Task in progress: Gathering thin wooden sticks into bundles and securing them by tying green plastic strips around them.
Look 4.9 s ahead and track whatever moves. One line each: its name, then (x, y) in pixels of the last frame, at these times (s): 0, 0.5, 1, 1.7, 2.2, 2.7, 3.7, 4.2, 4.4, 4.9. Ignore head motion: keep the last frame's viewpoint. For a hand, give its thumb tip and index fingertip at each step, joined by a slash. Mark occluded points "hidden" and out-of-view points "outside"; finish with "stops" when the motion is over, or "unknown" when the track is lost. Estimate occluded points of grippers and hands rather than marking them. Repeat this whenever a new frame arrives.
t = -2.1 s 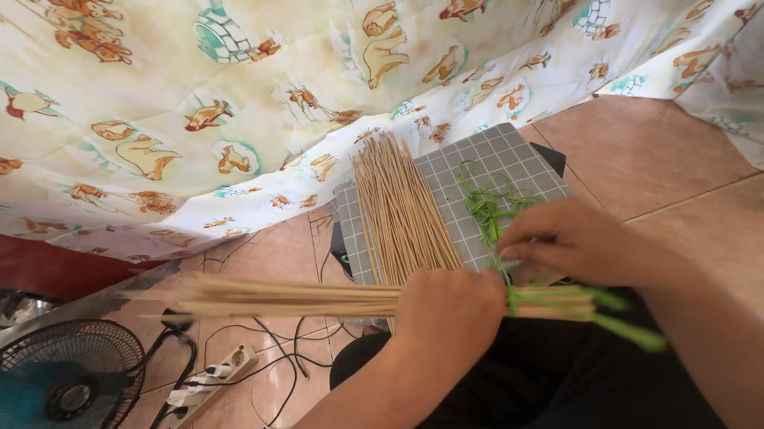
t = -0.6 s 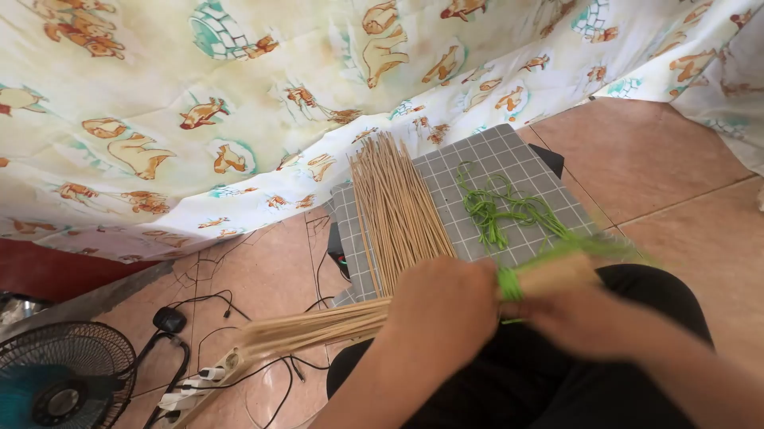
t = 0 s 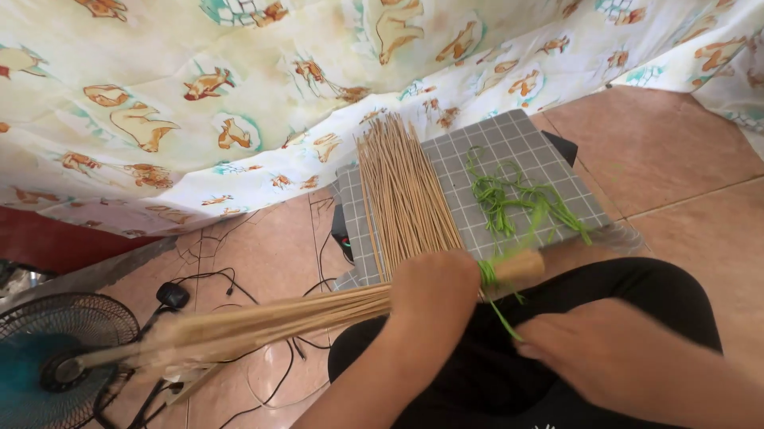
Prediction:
bundle of thin wooden sticks: (340, 312) (341, 323) (439, 325) (471, 330) (458, 322) (454, 320) (452, 318) (458, 319) (455, 315) (467, 325)
green plastic strip: (488, 278) (475, 273) (488, 276) (497, 275) (468, 262) (463, 255) (482, 259) (483, 262) (471, 259) (490, 260)
left hand: (459, 275)/(451, 282) (447, 272)/(442, 276) (509, 296)/(479, 265) (496, 243)/(504, 241) (457, 232)/(463, 235) (445, 234)/(454, 237) (471, 246)/(482, 229) (456, 247)/(450, 253) (454, 244)/(457, 257) (487, 276)/(494, 268)
right hand: (535, 354)/(530, 344) (526, 357)/(515, 334) (512, 311)/(508, 318) (517, 272)/(511, 276) (475, 251)/(473, 270) (521, 236)/(472, 239) (474, 268)/(466, 266) (474, 266)/(466, 254) (473, 268)/(465, 255) (492, 256)/(488, 239)

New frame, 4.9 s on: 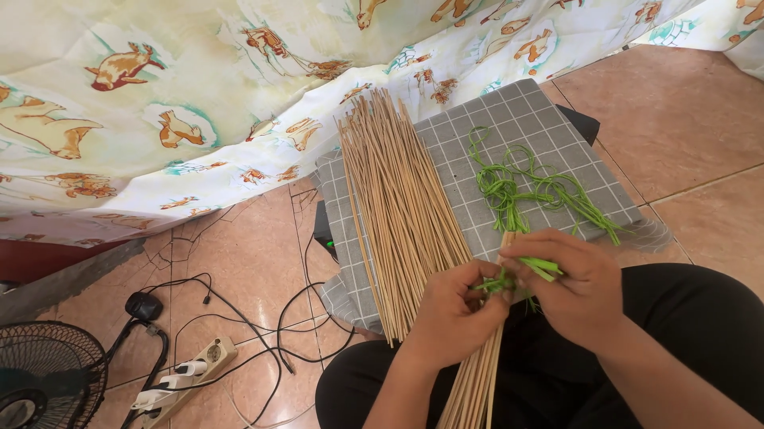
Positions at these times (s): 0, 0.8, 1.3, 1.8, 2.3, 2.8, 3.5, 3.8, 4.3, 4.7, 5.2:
bundle of thin wooden sticks: (480, 363) (473, 362) (462, 356) (463, 354) (465, 355) (452, 351) (451, 354) (462, 350) (641, 157) (587, 131) (563, 139)
green plastic strip: (506, 278) (487, 279) (473, 278) (470, 285) (470, 286) (458, 281) (451, 286) (482, 278) (547, 236) (577, 216) (602, 200)
left hand: (503, 299)/(511, 288) (482, 274)/(485, 263) (474, 280)/(479, 273) (468, 272)/(474, 272) (480, 270)/(482, 275) (461, 264)/(467, 264) (438, 245)/(445, 234) (443, 240)/(452, 223) (331, 229)/(337, 215) (377, 220)/(368, 215) (393, 224)/(369, 217)
right hand: (508, 270)/(503, 250) (496, 257)/(497, 239) (494, 274)/(493, 269) (477, 283)/(480, 266) (496, 280)/(497, 273) (485, 297)/(495, 260) (507, 286)/(498, 272) (478, 303)/(461, 295) (707, 217)/(725, 196) (617, 194)/(631, 173) (584, 185)/(585, 162)

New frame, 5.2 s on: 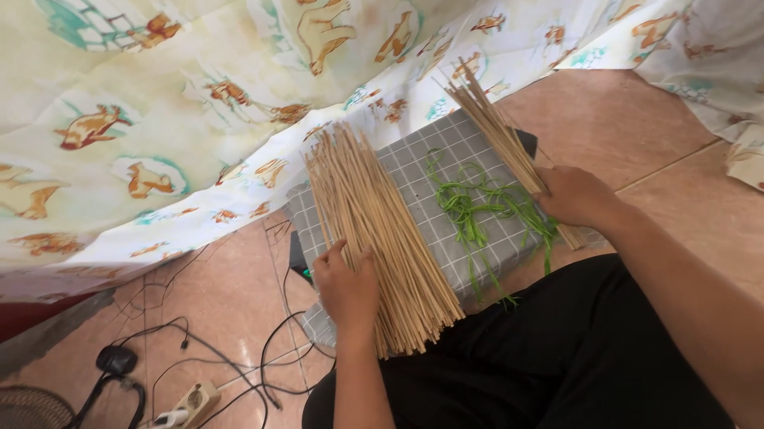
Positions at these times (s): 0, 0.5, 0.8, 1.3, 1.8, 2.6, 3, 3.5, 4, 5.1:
bundle of thin wooden sticks: (513, 155) (495, 167) stops
bundle of thin wooden sticks: hidden hidden hidden hidden (408, 233) (412, 236) (414, 234) (421, 226) (455, 204) (348, 218)
green plastic strip: (543, 209) (524, 228) stops
left hand: (367, 248)/(344, 244) (377, 250)/(352, 239) (391, 252)/(371, 237) (393, 252)/(376, 237) (394, 253)/(381, 235) (401, 258)/(392, 233) (400, 260)/(402, 236) (405, 262)/(393, 239) (404, 262)/(388, 236) (367, 235)/(408, 192)
right hand: (538, 194)/(537, 173) (476, 233)/(485, 202) (422, 285)/(441, 241) (427, 294)/(434, 259) (431, 294)/(441, 254) (431, 300)/(445, 256) (436, 295)/(435, 262) (453, 289)/(447, 268) (519, 284)/(497, 231) (449, 295)/(420, 267)

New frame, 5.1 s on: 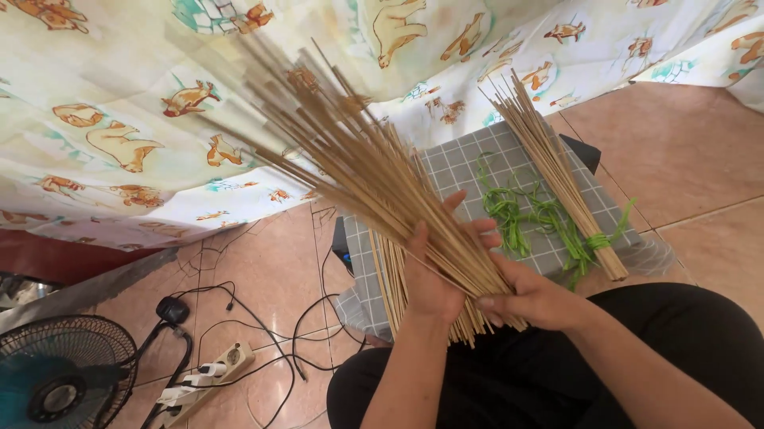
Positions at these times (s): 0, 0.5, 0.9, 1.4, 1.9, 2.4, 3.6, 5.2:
bundle of thin wooden sticks: (394, 209) (396, 154) (485, 181) (451, 175) (388, 184) (463, 183) (425, 174) (201, 257)
green plastic strip: hidden hidden hidden hidden hidden hidden (471, 198) (493, 200)
left hand: (412, 225)/(456, 189) (467, 200)/(466, 200) (484, 202)/(482, 206) (474, 198)/(477, 223) (464, 217)/(473, 234) (485, 215)/(489, 239) (468, 218)/(467, 216) (271, 239)/(288, 245)
right hand: (484, 297)/(458, 265) (468, 290)/(462, 248) (506, 240)/(511, 216) (504, 246)/(508, 224) (469, 296)/(470, 275) (547, 213)/(545, 213) (480, 197)/(470, 196) (711, 129)/(695, 133)

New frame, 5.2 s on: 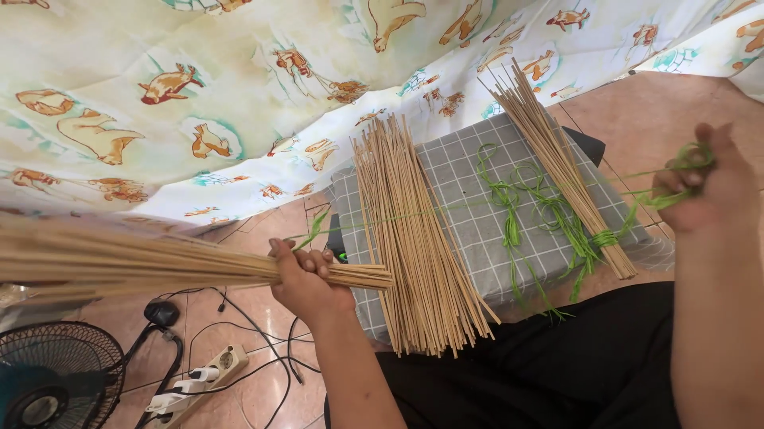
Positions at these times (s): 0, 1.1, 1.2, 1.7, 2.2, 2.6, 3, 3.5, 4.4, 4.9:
bundle of thin wooden sticks: (197, 262) (308, 181) (365, 173) (345, 176) (346, 186) (342, 197) (380, 218) (344, 316) (413, 322) (360, 308)
green plastic strip: (501, 200) (426, 201) (457, 204) (550, 211) (563, 215) (575, 218) (626, 206) (653, 202) (510, 214) (484, 254)
left hand: (271, 242)/(288, 248) (372, 213)/(385, 222) (418, 221)/(426, 235) (420, 215)/(433, 213) (424, 217)/(441, 246) (441, 220)/(457, 214) (494, 270)/(480, 216) (463, 297)/(441, 295) (512, 318)/(494, 238) (443, 271)/(444, 269)

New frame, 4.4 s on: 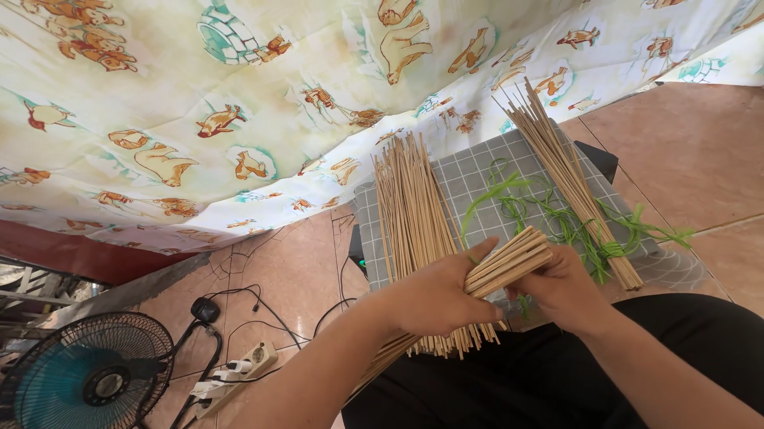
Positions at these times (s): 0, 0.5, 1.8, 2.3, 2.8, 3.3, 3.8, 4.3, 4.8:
bundle of thin wooden sticks: (412, 316) (369, 301) (373, 329) (402, 331) (330, 316) (395, 334) (413, 341) stops
green plastic strip: (501, 226) (479, 261) (533, 357) (511, 303) (483, 295) (510, 310) (525, 332) (542, 361) (540, 364)
left hand: (493, 314)/(489, 247) (441, 273)/(443, 273) (484, 316)/(475, 322) (483, 323)/(471, 323) (433, 285)/(423, 289) (482, 316)/(465, 319) (493, 336)/(481, 337) (502, 343)/(489, 345) (502, 349)/(487, 352)
right hand: (501, 270)/(508, 297) (526, 322)/(517, 307) (565, 319)/(546, 313) (549, 320)/(515, 303) (618, 363)/(584, 323) (531, 353)/(522, 339) (536, 357)/(511, 333) (540, 309)/(527, 296) (549, 314)/(546, 312)

